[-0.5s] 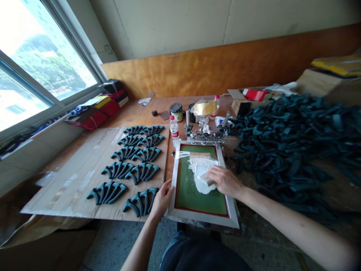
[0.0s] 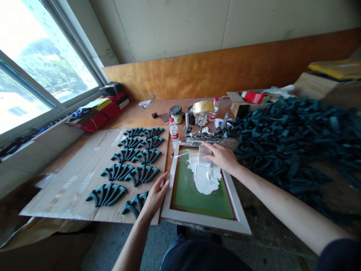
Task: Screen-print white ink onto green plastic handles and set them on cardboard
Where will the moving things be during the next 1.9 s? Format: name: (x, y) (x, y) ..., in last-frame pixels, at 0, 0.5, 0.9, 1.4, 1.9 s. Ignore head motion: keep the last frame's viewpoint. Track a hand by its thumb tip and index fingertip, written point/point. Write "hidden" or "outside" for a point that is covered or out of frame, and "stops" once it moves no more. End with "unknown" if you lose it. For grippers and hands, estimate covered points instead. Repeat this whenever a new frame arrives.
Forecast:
screen-printing frame with green mesh: (202, 186) (217, 127) (193, 131) stops
green plastic handle: hidden (207, 180) (173, 194) (122, 217) (125, 204)
left hand: (169, 180)/(169, 174) (157, 131)/(168, 132) (182, 196)/(187, 203) (127, 215)/(132, 223) (130, 204)/(130, 213)
right hand: (207, 154)/(204, 142) (215, 180)/(219, 181) (186, 203)/(187, 203) (153, 217)/(152, 207) (146, 220)/(153, 204)

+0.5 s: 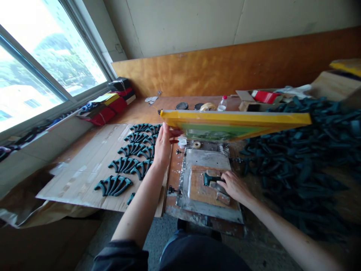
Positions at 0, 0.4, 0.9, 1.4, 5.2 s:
screen-printing frame with green mesh: (226, 126) (173, 133) stops
large cardboard sheet: (110, 167) (110, 167) (110, 167) (110, 167) (83, 155)
green plastic handle: (212, 179) (178, 190) (127, 208) (130, 196) hidden
left hand: (166, 127)/(176, 129) (186, 192)/(191, 199) (132, 206)/(137, 214) (135, 196)/(135, 205) outside
right hand: (220, 179)/(223, 181) (190, 199)/(191, 199) (157, 210)/(156, 201) (150, 212)/(157, 198) unknown

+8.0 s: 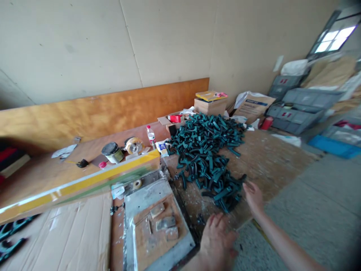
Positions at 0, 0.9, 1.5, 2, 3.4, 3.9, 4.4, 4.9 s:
screen-printing frame with green mesh: (85, 188) (85, 188) (85, 188) (85, 188) (156, 224) (155, 226) (146, 213) (130, 167)
small clear squeegee: hidden hidden hidden hidden (140, 216) (146, 245) (130, 182) (130, 182)
green plastic handle: (241, 181) (226, 187) hidden hidden hidden hidden hidden hidden
green plastic handle: hidden hidden hidden (165, 213) hidden hidden hidden (151, 221)
left hand: (237, 254)/(242, 236) (206, 203)/(210, 201) (145, 245)/(147, 239) (103, 251)/(110, 244) (115, 258)/(113, 247) (113, 257)/(113, 247) (59, 243)/(89, 232) (135, 237)/(150, 235)
right hand: (244, 183)/(247, 181) (218, 191)/(217, 186) (206, 179)/(202, 169) (163, 215)/(164, 212) (153, 212)/(151, 219) (159, 233)/(156, 241) (157, 172)/(159, 169) (153, 227)/(156, 227)

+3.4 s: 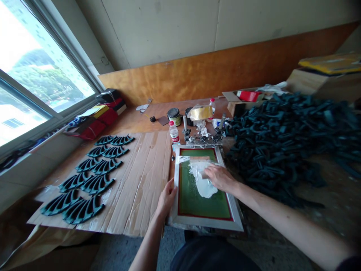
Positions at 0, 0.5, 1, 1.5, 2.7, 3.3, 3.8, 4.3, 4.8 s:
screen-printing frame with green mesh: (204, 185) (203, 186) (208, 173) (201, 131) (209, 171) (204, 186) (203, 186) (211, 158) (211, 131)
small clear squeegee: (205, 172) (210, 195) (204, 143) (204, 143) (204, 143) (208, 180) (213, 192) (203, 137) (203, 137)
green plastic handle: hidden hidden hidden (201, 180) hidden (157, 192) stops
green plastic handle: hidden hidden hidden hidden hidden hidden hidden (211, 182) (192, 194)
left hand: (177, 187)/(173, 180) (177, 186)/(174, 180) (161, 159)/(171, 163) (201, 184)/(208, 190) (158, 161)/(170, 165) (177, 191)/(174, 182) (178, 189)/(175, 182) (156, 149)/(167, 150) (190, 190)/(196, 195)
right hand: (210, 175)/(208, 179) (216, 193)/(210, 196) (225, 145)/(224, 144) (210, 185)/(211, 187) (222, 185)/(215, 181) (215, 181)/(210, 184) (216, 191)/(210, 192) unknown

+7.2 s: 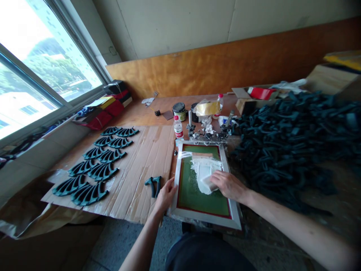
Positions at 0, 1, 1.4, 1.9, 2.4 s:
screen-printing frame with green mesh: (204, 183) (215, 161) (214, 125) stops
small clear squeegee: (210, 181) (207, 136) hidden hidden hidden
green plastic handle: hidden (213, 181) (206, 175) (138, 194) hidden
left hand: (176, 185)/(175, 178) (159, 147)/(170, 148) (199, 174)/(204, 180) (148, 193)/(148, 198) (160, 143)/(165, 144)
right hand: (217, 180)/(213, 185) (230, 150)/(229, 150) (211, 179)/(213, 182) (252, 176)/(244, 171) (220, 180)/(209, 174)

